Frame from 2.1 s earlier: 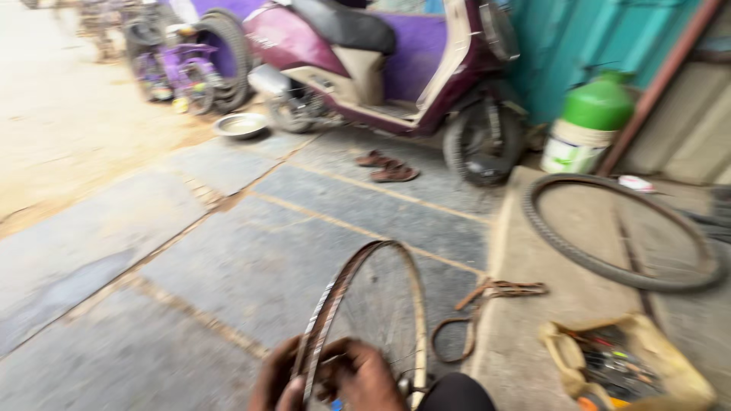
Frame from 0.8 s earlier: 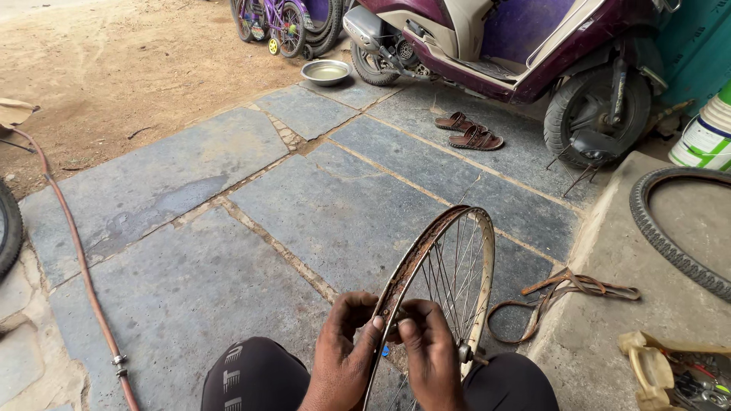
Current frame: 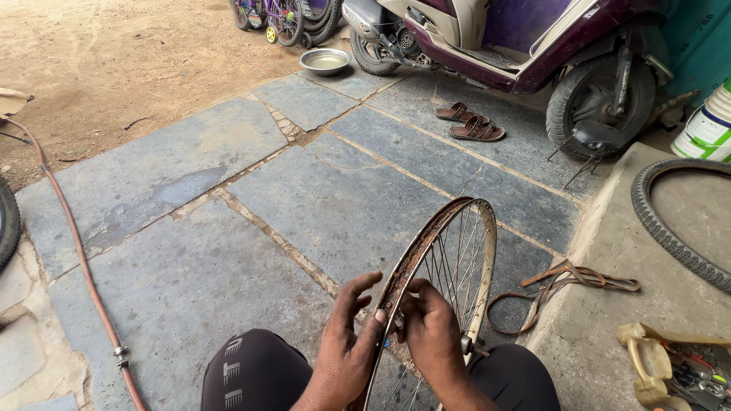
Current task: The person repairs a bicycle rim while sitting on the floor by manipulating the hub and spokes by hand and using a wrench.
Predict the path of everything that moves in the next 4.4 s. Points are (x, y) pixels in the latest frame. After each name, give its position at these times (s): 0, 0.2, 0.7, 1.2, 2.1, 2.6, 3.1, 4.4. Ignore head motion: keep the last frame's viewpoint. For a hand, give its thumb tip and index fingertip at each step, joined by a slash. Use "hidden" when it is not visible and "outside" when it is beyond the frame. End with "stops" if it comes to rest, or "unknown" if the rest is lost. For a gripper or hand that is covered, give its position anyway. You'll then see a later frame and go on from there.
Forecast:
rusty spoked bicycle wheel: (434, 308) (432, 308) (434, 308) (436, 309) (436, 308) (439, 307) (449, 299) (455, 310)
round metal spoke wrench: (400, 313) (400, 315) (401, 314) (401, 313) (403, 313) (403, 303) (439, 306) (607, 402)
left hand: (381, 311)/(374, 278) (382, 312)/(385, 282) (383, 311)/(382, 280) (384, 314)/(385, 282) (385, 309)/(391, 294) (392, 304)/(385, 296) (428, 316)/(409, 259) (450, 316)/(419, 257)
right hand: (407, 297)/(395, 296) (403, 302)/(401, 303) (403, 300)/(399, 299) (408, 297)/(400, 301) (412, 294)/(397, 306) (403, 300)/(397, 303) (449, 306)/(441, 305) (611, 403)/(612, 403)

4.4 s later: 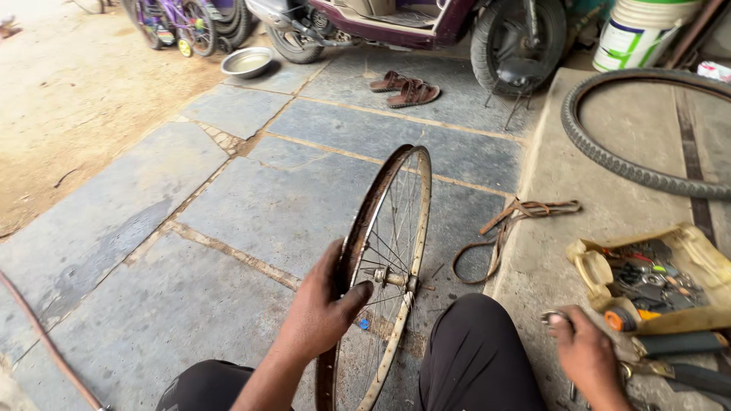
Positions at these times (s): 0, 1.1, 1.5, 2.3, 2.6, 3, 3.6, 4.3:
rusty spoked bicycle wheel: (377, 277) (350, 283) (356, 289) (348, 290) stops
round metal spoke wrench: (554, 319) (406, 294) (370, 289) (342, 287) (340, 289) (339, 290) (310, 297) (308, 303)
left hand: (372, 284)/(335, 237) (334, 331)/(325, 272) (322, 334)/(303, 264) (287, 287)/(293, 285) (288, 289)/(291, 286) (288, 289)/(290, 284) (284, 294)/(293, 287) (281, 296)/(293, 289)
right hand: (556, 319)/(559, 318) (408, 290)/(401, 284) (364, 311)/(370, 292) (331, 308)/(339, 289) (327, 309)/(336, 289) (328, 308)/(336, 291) (297, 316)/(307, 301) (302, 287)/(295, 298)

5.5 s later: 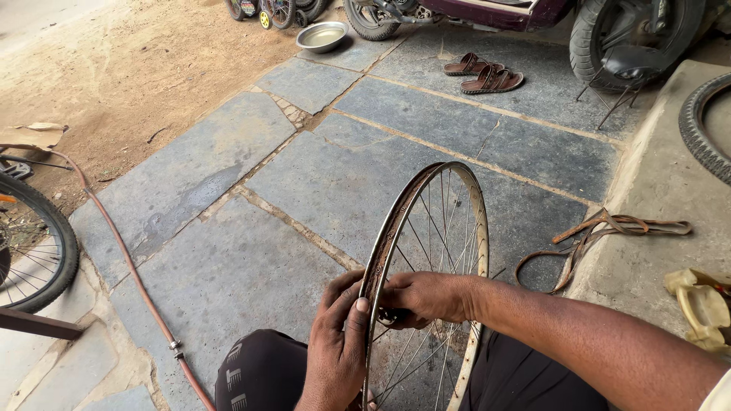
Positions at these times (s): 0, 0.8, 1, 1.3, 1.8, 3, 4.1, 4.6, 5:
round metal spoke wrench: (387, 314) (373, 296) (369, 295) (370, 296) (380, 294) (366, 276) (370, 283) (365, 284) (361, 279)
left hand: (363, 298)/(375, 286) (349, 286)/(360, 279) (345, 287)/(355, 279) (347, 287)/(353, 278) (348, 284)/(353, 278) (350, 253)/(349, 262) (351, 263)/(350, 256) stops
right hand: (367, 298)/(387, 328) (360, 316)/(371, 304) (358, 310)/(371, 294) (373, 290)/(368, 280) (382, 298)/(381, 302) (355, 289)/(363, 279) (370, 265)/(364, 293) (369, 284)/(363, 275) (358, 294)/(364, 282)

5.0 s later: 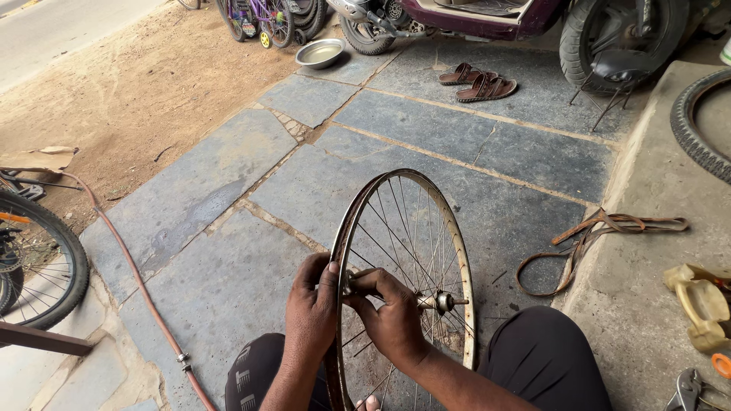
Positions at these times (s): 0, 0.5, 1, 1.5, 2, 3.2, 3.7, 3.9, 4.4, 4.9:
rusty spoked bicycle wheel: (403, 298) (405, 298) (401, 296) (399, 293) (401, 297) (406, 276) (405, 274) (406, 275) (407, 283) (406, 288)
round metal spoke wrench: (349, 282) (357, 285) (356, 287) (354, 286) (364, 285) (372, 283) (370, 283) (376, 288) stops
left hand: (334, 264)/(337, 263) (336, 278)/(337, 271) (337, 286)/(331, 256) (337, 284)/(327, 269) (344, 286)/(343, 265) (357, 281)/(358, 270) (357, 283)/(352, 263) (356, 281)/(352, 264) (355, 284)/(353, 260) (351, 288)/(351, 263)
right hand: (346, 296)/(352, 284) (348, 301)/(357, 273) (358, 279)/(355, 278) (357, 270)/(348, 281) (364, 278)/(359, 283) (379, 282)/(373, 274) (374, 284)/(369, 274) (375, 272)/(366, 275) (378, 284)/(374, 274) (385, 295)/(376, 284)

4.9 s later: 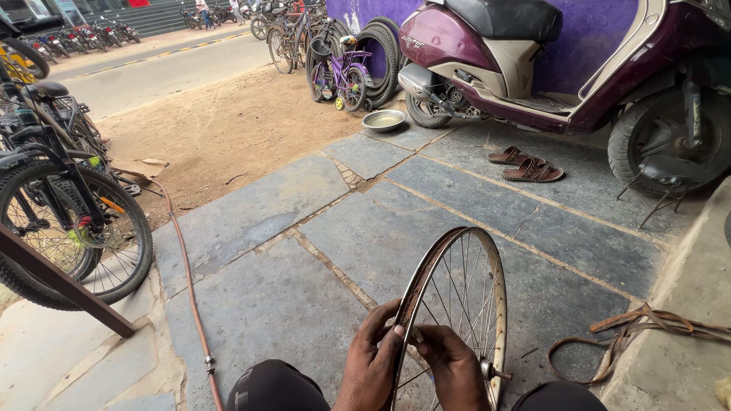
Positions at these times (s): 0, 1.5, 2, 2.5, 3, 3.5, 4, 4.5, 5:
rusty spoked bicycle wheel: (451, 333) (456, 330) (455, 329) (455, 329) (455, 328) (454, 341) (445, 348) (438, 363) (441, 375)
round metal spoke wrench: (415, 337) hidden hidden hidden hidden hidden hidden hidden (430, 356)
left hand: (401, 323)/(401, 302) (409, 335)/(412, 319) (407, 333)/(406, 316) (408, 334)/(406, 309) (410, 331)/(407, 309) (412, 341)/(407, 311) (410, 341)/(404, 313) (403, 344)/(397, 312) (400, 345)/(404, 323)

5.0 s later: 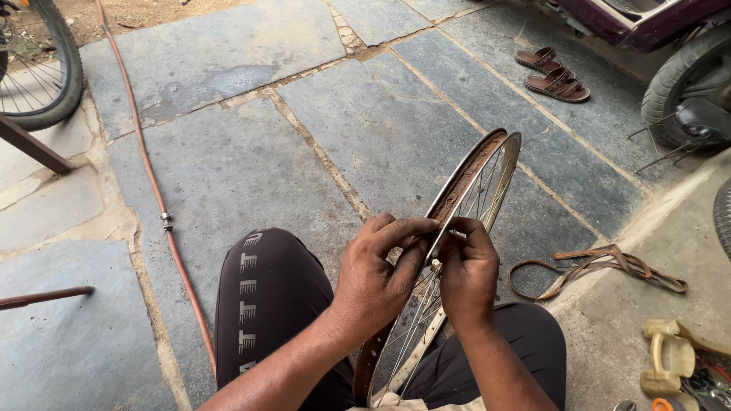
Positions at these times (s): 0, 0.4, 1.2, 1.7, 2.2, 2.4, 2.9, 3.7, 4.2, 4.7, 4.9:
rusty spoked bicycle wheel: (437, 274) (436, 271) (436, 264) (454, 253) (454, 253) (454, 253) (454, 253) (454, 253) (454, 253) (459, 245) (487, 248)
round metal spoke wrench: (441, 258) (442, 261) (445, 267) (506, 284) outside outside outside outside outside outside (615, 388)
left hand: (421, 244)/(431, 221) (425, 236)/(429, 224) (389, 275)/(399, 245) (405, 275)/(402, 268) (503, 362)/(513, 371) (513, 354)/(524, 364) (498, 346)/(507, 358) (520, 369)/(523, 387) (500, 378)/(498, 393) (363, 264)/(358, 242) (439, 280)/(431, 248)
right hand: (445, 235)/(441, 226) (434, 239)/(432, 234) (451, 269)/(439, 263) (510, 284)/(493, 279) (554, 395)/(550, 378) (529, 403)/(536, 385) outside outside (557, 399)/(562, 398) outside (614, 381)/(616, 369)

